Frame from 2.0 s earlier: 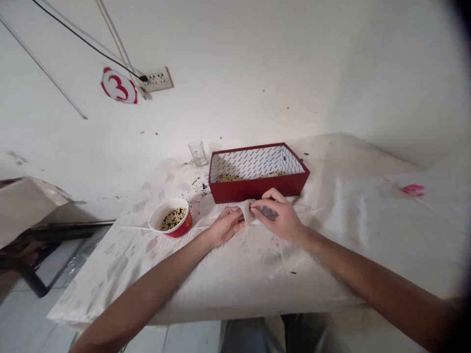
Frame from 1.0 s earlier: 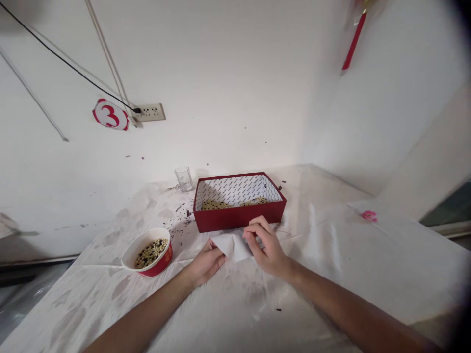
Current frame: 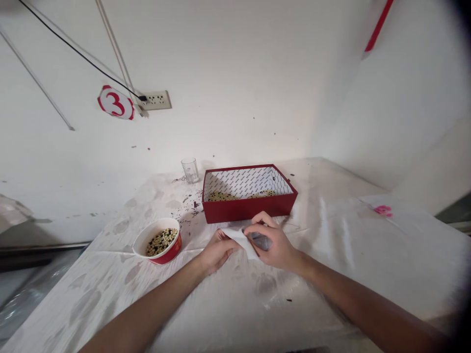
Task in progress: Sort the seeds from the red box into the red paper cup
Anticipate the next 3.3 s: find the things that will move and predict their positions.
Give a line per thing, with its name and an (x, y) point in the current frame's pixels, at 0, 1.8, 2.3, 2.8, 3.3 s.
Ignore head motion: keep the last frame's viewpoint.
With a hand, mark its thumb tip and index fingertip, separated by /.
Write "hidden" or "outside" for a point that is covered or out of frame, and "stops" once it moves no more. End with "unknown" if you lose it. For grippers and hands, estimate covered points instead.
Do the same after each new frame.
right hand: (249, 241)/(244, 235) (183, 207)/(184, 206) (243, 200)/(242, 196) (241, 206)/(243, 205) (240, 203)/(243, 201)

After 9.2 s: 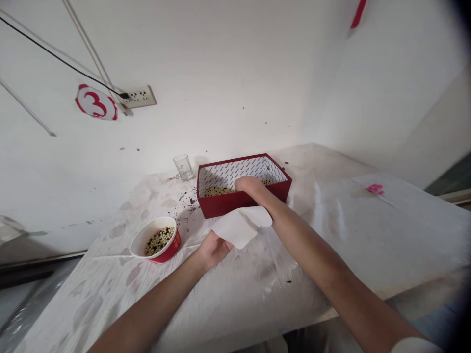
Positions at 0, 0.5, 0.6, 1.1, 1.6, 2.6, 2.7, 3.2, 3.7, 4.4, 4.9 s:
left hand: (231, 224)/(234, 210) (231, 225)/(234, 211) (231, 225)/(235, 211) (231, 226)/(235, 212) (231, 225)/(237, 214) (232, 225)/(238, 213) (232, 225)/(238, 213) (235, 226)/(238, 215) (236, 226)/(237, 212) (237, 221)/(239, 225) (241, 225)/(241, 230)

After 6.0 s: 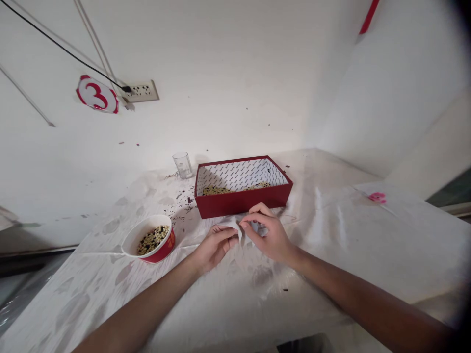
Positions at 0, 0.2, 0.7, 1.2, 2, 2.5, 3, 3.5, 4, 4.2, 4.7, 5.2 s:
white paper tissue: (235, 228) (235, 229) (236, 236) (238, 245) (239, 237) (234, 243) (234, 235) (236, 240) (232, 235) (231, 238) stops
left hand: (238, 230)/(237, 232) (231, 228)/(234, 223) (238, 231)/(239, 231) (240, 237)/(238, 235) (237, 232)/(236, 227) (239, 237)/(236, 234) (233, 225)/(237, 222) (237, 236)/(237, 229) (242, 238)/(241, 228) (242, 240)/(242, 230) (238, 234)/(237, 231) (237, 230)/(237, 229)
right hand: (245, 224)/(242, 224) (249, 217)/(246, 216) (243, 229)/(239, 226) (243, 235)/(237, 231) (246, 225)/(243, 223) (243, 235)/(238, 231) (248, 222)/(245, 220) (247, 218)/(245, 221) (246, 230)/(242, 227) stops

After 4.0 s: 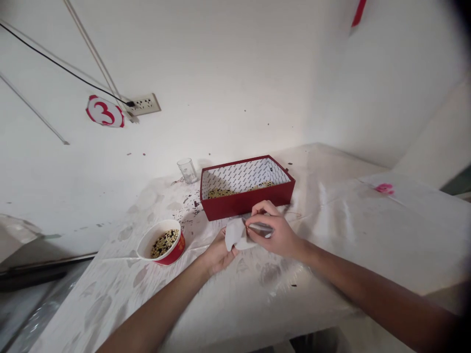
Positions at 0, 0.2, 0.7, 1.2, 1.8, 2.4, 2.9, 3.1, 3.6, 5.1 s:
left hand: (248, 237)/(246, 228) (247, 239)/(247, 229) (244, 234)/(243, 231) (243, 230)/(243, 229) (242, 230)/(243, 229) (244, 230)/(243, 226) (244, 232)/(245, 224) (241, 226)/(245, 223) (241, 229)/(239, 226) (242, 231)/(238, 231)

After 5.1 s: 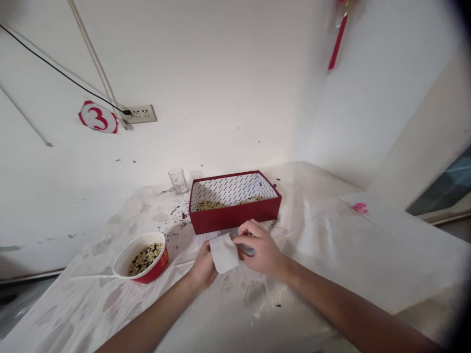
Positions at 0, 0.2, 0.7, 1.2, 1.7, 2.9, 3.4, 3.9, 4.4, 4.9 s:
white paper tissue: (224, 252) (225, 250) (220, 254) (220, 257) (224, 255) (227, 263) (225, 263) (223, 262) (244, 253) (242, 246)
left hand: (231, 246)/(227, 246) (228, 243)/(223, 241) (224, 239)/(228, 242) (226, 241)/(228, 241) (232, 253)/(229, 248) (234, 257)/(234, 255) unknown
right hand: (242, 245)/(234, 244) (240, 241)/(232, 240) (238, 247)/(228, 244) (239, 249)/(226, 244) (241, 259)/(232, 248) (242, 265)/(235, 255) (139, 265)/(145, 260) (165, 240)/(158, 233) (242, 200)/(240, 198) (248, 210)/(246, 208)

